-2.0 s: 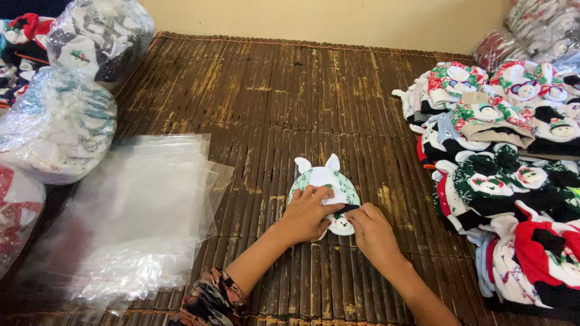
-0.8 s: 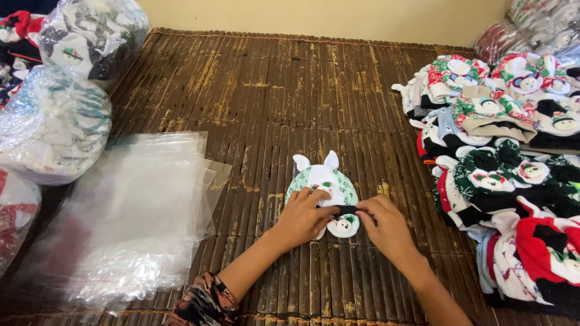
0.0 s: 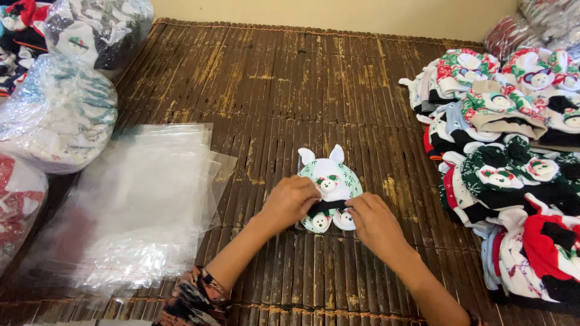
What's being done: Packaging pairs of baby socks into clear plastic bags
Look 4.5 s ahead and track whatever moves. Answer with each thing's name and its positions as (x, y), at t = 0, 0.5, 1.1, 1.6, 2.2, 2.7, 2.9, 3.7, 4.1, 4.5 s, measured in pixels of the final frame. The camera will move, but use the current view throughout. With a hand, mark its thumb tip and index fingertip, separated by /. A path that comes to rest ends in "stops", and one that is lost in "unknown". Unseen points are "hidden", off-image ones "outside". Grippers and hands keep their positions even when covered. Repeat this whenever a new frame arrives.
clear plastic bag: hidden hidden hidden hidden hidden hidden (141, 199) (292, 181) (322, 178) (316, 166)
left hand: (315, 199)/(316, 197) (304, 207)/(303, 205) (302, 211)/(303, 208) (302, 202)/(304, 191) (298, 214)/(314, 201) (245, 193)/(259, 180) (174, 207)/(170, 187) (317, 181)/(309, 173) (322, 214)/(325, 213) (299, 174)/(298, 174)
right hand: (353, 212)/(348, 208) (320, 226)/(319, 218) (343, 213)/(334, 208) (352, 208)/(350, 194) (330, 221)/(327, 195) (330, 225)/(329, 197) (335, 226)/(335, 199) (320, 204)/(317, 200) (358, 188)/(357, 196) (352, 196)/(368, 197)

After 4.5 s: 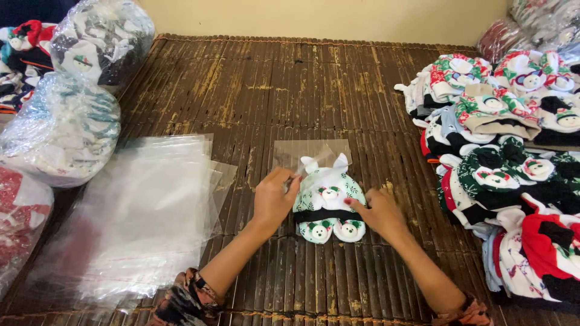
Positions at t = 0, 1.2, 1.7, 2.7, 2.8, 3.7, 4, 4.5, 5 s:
mint green baby hat and socks set: (329, 201) (352, 224) (378, 248) (352, 237) (354, 238) (359, 241) (356, 240) (356, 242) (340, 223)
clear plastic bag: (314, 172) (311, 182) (311, 163) (304, 176) (300, 175) (301, 170) (302, 181) (305, 179) (316, 176)
left hand: (296, 179)/(295, 180) (330, 213)/(337, 208) (322, 168)/(330, 162) (330, 200)/(329, 206) (327, 197)/(335, 195) (342, 206)/(351, 188) (344, 223)/(342, 191) (333, 221)/(344, 203) (344, 220)/(361, 204)
right hand: (351, 200)/(366, 202) (349, 218)/(355, 199) (384, 242)/(381, 211) (334, 230)/(331, 216) (329, 234)/(322, 215) (324, 240)/(322, 229) (374, 223)/(389, 215) (362, 222)/(364, 215) (354, 216)/(354, 209)

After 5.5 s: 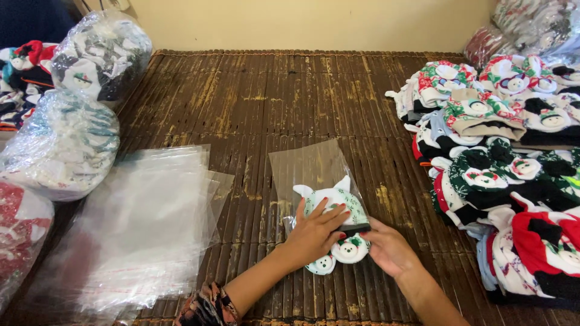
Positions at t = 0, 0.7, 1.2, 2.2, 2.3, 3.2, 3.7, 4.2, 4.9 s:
mint green baby hat and socks set: (332, 226) (333, 225) (325, 205) (332, 209) (332, 208) (321, 178) (319, 174) (317, 179) (319, 184)
clear plastic bag: (315, 188) (318, 191) (311, 182) (330, 191) (331, 193) (320, 182) (319, 182) (318, 186) (323, 199)
left hand: (338, 236)/(346, 214) (318, 284)/(324, 223) (330, 258)/(318, 201) (326, 235)/(334, 211) (328, 226)/(337, 206) (329, 215)/(341, 202) (325, 220)/(336, 203) (299, 203)/(287, 187) (283, 212)/(277, 195)
right hand: (365, 238)/(355, 219) (372, 261)/(360, 210) (350, 248)/(350, 195) (365, 248)/(360, 218) (344, 259)/(337, 242) (311, 219)/(313, 201) (311, 214)/(305, 190) (369, 191)/(369, 199) (366, 203)/(366, 208)

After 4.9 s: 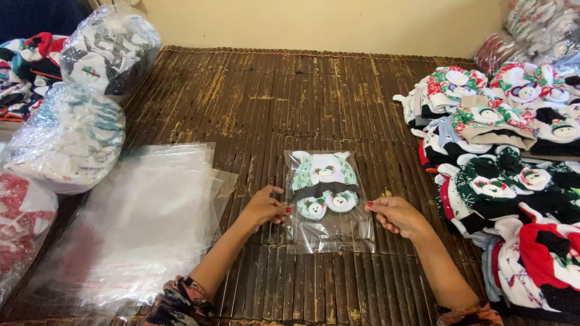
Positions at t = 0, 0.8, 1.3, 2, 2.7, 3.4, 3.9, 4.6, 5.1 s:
mint green baby hat and socks set: (324, 184) (327, 178) (325, 183) (325, 171) (308, 143) (305, 138) stops
clear plastic bag: (327, 199) (328, 181) (326, 185) (325, 172) (308, 144) (305, 139) stops
red and white baby hat: (554, 268) (554, 268) (554, 268) (554, 268) (554, 268) (554, 268) (570, 236) (350, 218) (338, 205)
left hand: (287, 210)/(281, 194) (286, 198)/(287, 197) (288, 199)/(286, 200) (300, 181)/(290, 164) (281, 159)/(281, 149) (284, 162)/(282, 145) (283, 180)/(287, 164) (324, 217)/(329, 224) (329, 222)/(320, 204)
right hand: (371, 205)/(370, 210) (373, 192)/(369, 194) (368, 197)/(371, 202) (361, 193)/(359, 180) (340, 164)/(334, 156) (502, 239)/(516, 194) outside (322, 273)/(327, 233) (365, 205)/(361, 211)

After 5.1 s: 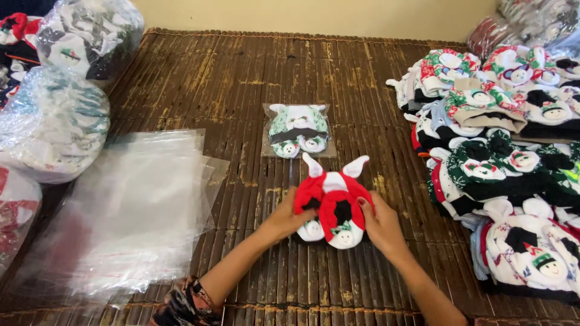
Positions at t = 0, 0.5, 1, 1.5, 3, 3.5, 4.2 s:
red and white baby hat: (333, 197) (316, 205) (316, 205) (316, 205) (325, 196) (322, 200) (323, 192)
red snowman baby sock: (310, 210) (294, 203) (294, 207) (305, 198) (314, 226) (312, 235) (311, 226)
red snowman baby sock: (343, 220) (324, 213) (366, 203) (374, 197) stops
left hand: (324, 214)/(315, 196) (290, 199)/(287, 188) (285, 203)/(282, 199) (296, 192)/(299, 185) (313, 218)/(321, 201) (294, 235)/(302, 214) (296, 226)/(305, 201)
right hand: (360, 198)/(356, 204) (336, 209)/(344, 207) (374, 201)/(379, 198) (321, 216)/(314, 204) (315, 238)/(316, 229) (333, 240)/(329, 229) (312, 229)/(323, 219)

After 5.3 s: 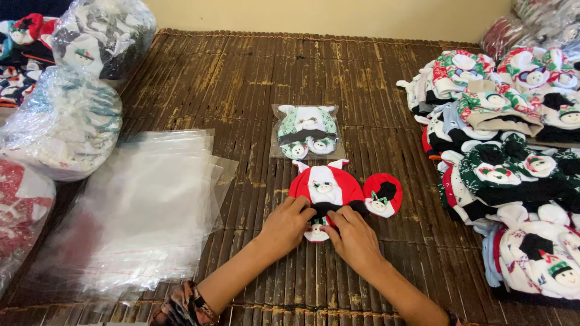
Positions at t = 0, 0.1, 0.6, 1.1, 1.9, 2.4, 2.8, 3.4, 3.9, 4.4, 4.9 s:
red snowman baby sock: (382, 195) (382, 195) (382, 195) (382, 195) (388, 195) (381, 201) (386, 212) (346, 217) (348, 228) stops
left hand: (307, 225)/(311, 213) (305, 224)/(312, 209) (298, 223)/(317, 215) (306, 228)/(308, 226) (328, 221)/(338, 211) (328, 220)/(333, 211) (336, 206)/(335, 203) (337, 194)/(343, 194) (342, 210)/(352, 201) (339, 215)/(353, 202) (339, 217)/(350, 200)
right hand: (325, 229)/(331, 213) (325, 227)/(327, 209) (330, 230)/(327, 226) (340, 224)/(337, 214) (401, 191)/(394, 188) (383, 199)/(386, 190) (386, 227)/(388, 206) (339, 234)/(332, 214) (373, 243)/(352, 229) (376, 222)/(376, 219) (348, 233)/(361, 228)

